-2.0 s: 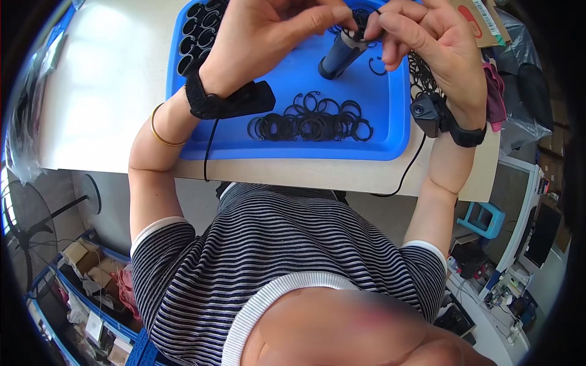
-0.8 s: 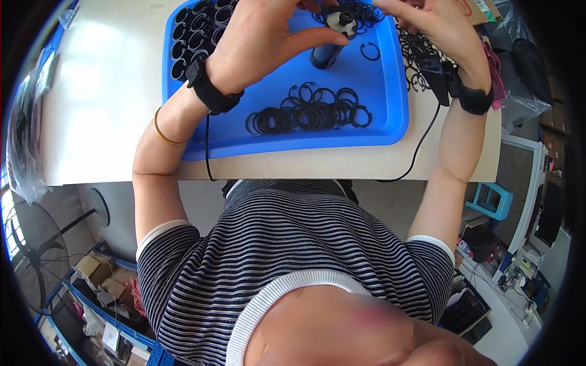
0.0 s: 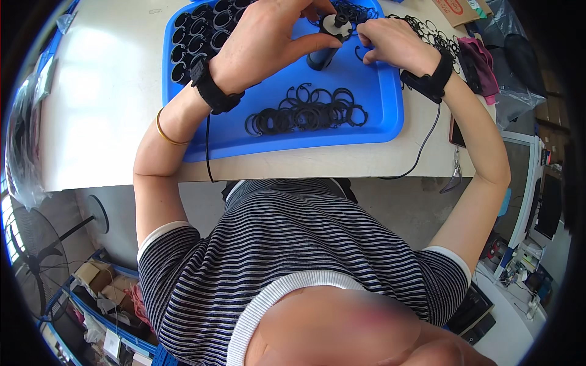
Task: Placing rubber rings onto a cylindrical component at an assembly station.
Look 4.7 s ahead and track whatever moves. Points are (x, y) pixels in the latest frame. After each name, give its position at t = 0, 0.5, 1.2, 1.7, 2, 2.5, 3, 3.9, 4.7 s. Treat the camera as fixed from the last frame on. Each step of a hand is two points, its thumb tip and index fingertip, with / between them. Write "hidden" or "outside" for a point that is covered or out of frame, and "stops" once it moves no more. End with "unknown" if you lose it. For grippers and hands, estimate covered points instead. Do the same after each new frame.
black open ring: (363, 53) (364, 53) (321, 3) outside outside outside (331, 16) hidden hidden
left hand: (332, 43)/outside (338, 40)/outside (324, 12)/(327, 2) (316, 4)/outside (320, 9)/(320, 5) (326, 26)/(328, 4) (334, 39)/outside (333, 41)/outside (326, 14)/outside
right hand: (369, 58)/(372, 40) (369, 52)/(371, 37) (359, 4)/outside (368, 13)/(361, 6) (371, 8)/outside (363, 6)/outside (369, 20)/(369, 3) (376, 6)/(378, 4) (366, 3)/(371, 6)

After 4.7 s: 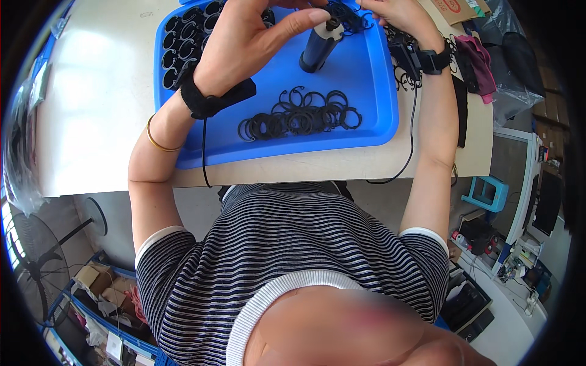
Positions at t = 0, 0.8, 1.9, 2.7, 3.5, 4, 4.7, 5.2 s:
black open ring: (359, 5) (339, 14) (331, 19) (328, 31) hidden hidden hidden hidden
left hand: (318, 18)/outside (314, 16)/outside (321, 38)/outside (317, 44)/outside (329, 47)/outside (318, 12)/outside (319, 9)/outside (314, 4)/outside
right hand: (361, 3)/(366, 6) (360, 7)/outside (350, 4)/(351, 4) (357, 5)/(362, 5) outside (362, 15)/outside (357, 3)/outside (353, 2)/outside

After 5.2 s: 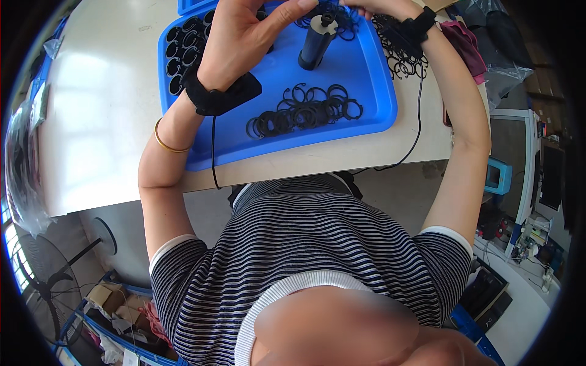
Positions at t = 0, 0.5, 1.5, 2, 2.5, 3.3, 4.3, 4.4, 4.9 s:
right hand: (338, 1)/outside outside outside outside outside (347, 15)/(342, 7) outside outside outside

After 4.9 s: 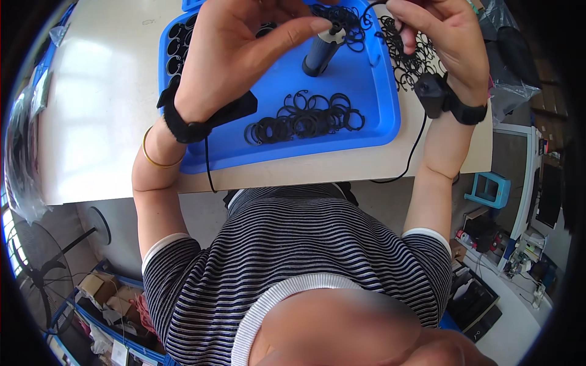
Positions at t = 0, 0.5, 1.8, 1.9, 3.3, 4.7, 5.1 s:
black open ring: (374, 49) (355, 74) (325, 29) (325, 29) (330, 32) hidden hidden
black open ring: (376, 18) (368, 40) (373, 58) (371, 58) (384, 32) (348, 21) (340, 22)
left hand: (317, 21)/outside (338, 57)/(352, 45) (318, 24)/outside (318, 26)/outside (319, 44)/outside (320, 21)/outside (320, 45)/outside
right hand: (388, 3)/outside (378, 21)/(366, 10) (364, 32)/(362, 30) (362, 32)/(361, 31) (384, 10)/(381, 6) (367, 21)/(363, 9) (362, 14)/outside

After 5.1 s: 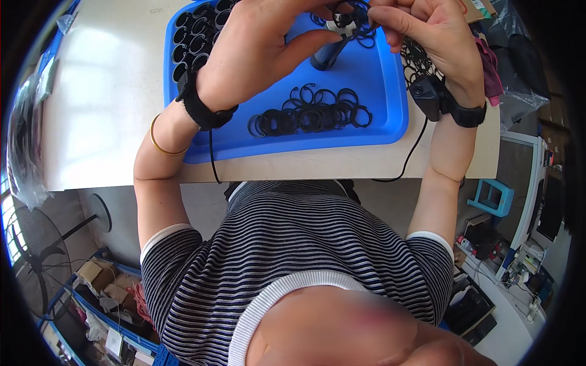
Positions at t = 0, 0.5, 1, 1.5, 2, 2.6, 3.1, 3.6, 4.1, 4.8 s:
black open ring: (350, 15) (340, 21) (339, 25) (340, 25) (340, 26) (338, 26) (340, 27) (338, 19) (343, 109) (344, 110)
left hand: (328, 37)/outside (333, 42)/outside (333, 43)/outside (335, 43)/outside (334, 42)/outside (334, 43)/outside (337, 46)/outside (338, 38)/outside (327, 113)/(346, 93) (335, 122)/(353, 94)
right hand: (373, 8)/outside (368, 6)/outside (366, 22)/(356, 10) (366, 22)/(353, 10) (369, 20)/(357, 9) (365, 22)/(355, 10) (363, 20)/(355, 11) (363, 19)/(356, 13) (389, 1)/outside (360, 12)/outside

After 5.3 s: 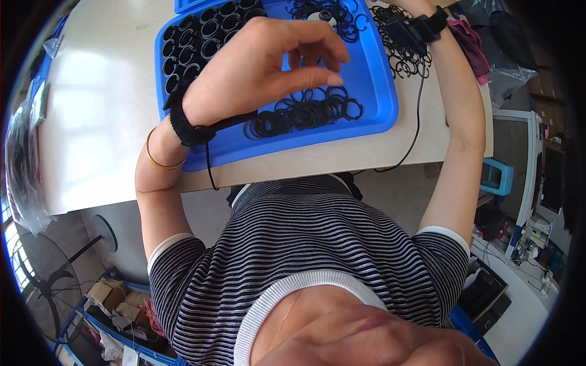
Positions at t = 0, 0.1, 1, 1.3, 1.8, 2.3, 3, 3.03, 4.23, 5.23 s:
black open ring: hidden hidden hidden hidden hidden (352, 14) (350, 26) (347, 21) outside (319, 25)
left hand: (330, 88)/(341, 64) (327, 79)/(340, 52) (316, 30)/(314, 18) (312, 27)/(311, 15) (310, 21)/(309, 10) (304, 21)/(303, 12) (309, 18)/(307, 6) (307, 16)/(304, 2) (303, 6)/outside (315, 39)/outside
right hand: outside outside outside (349, 2)/(348, 1) outside (353, 15)/(358, 18) (351, 25)/(352, 25) (350, 16)/(349, 16) (359, 0)/outside outside

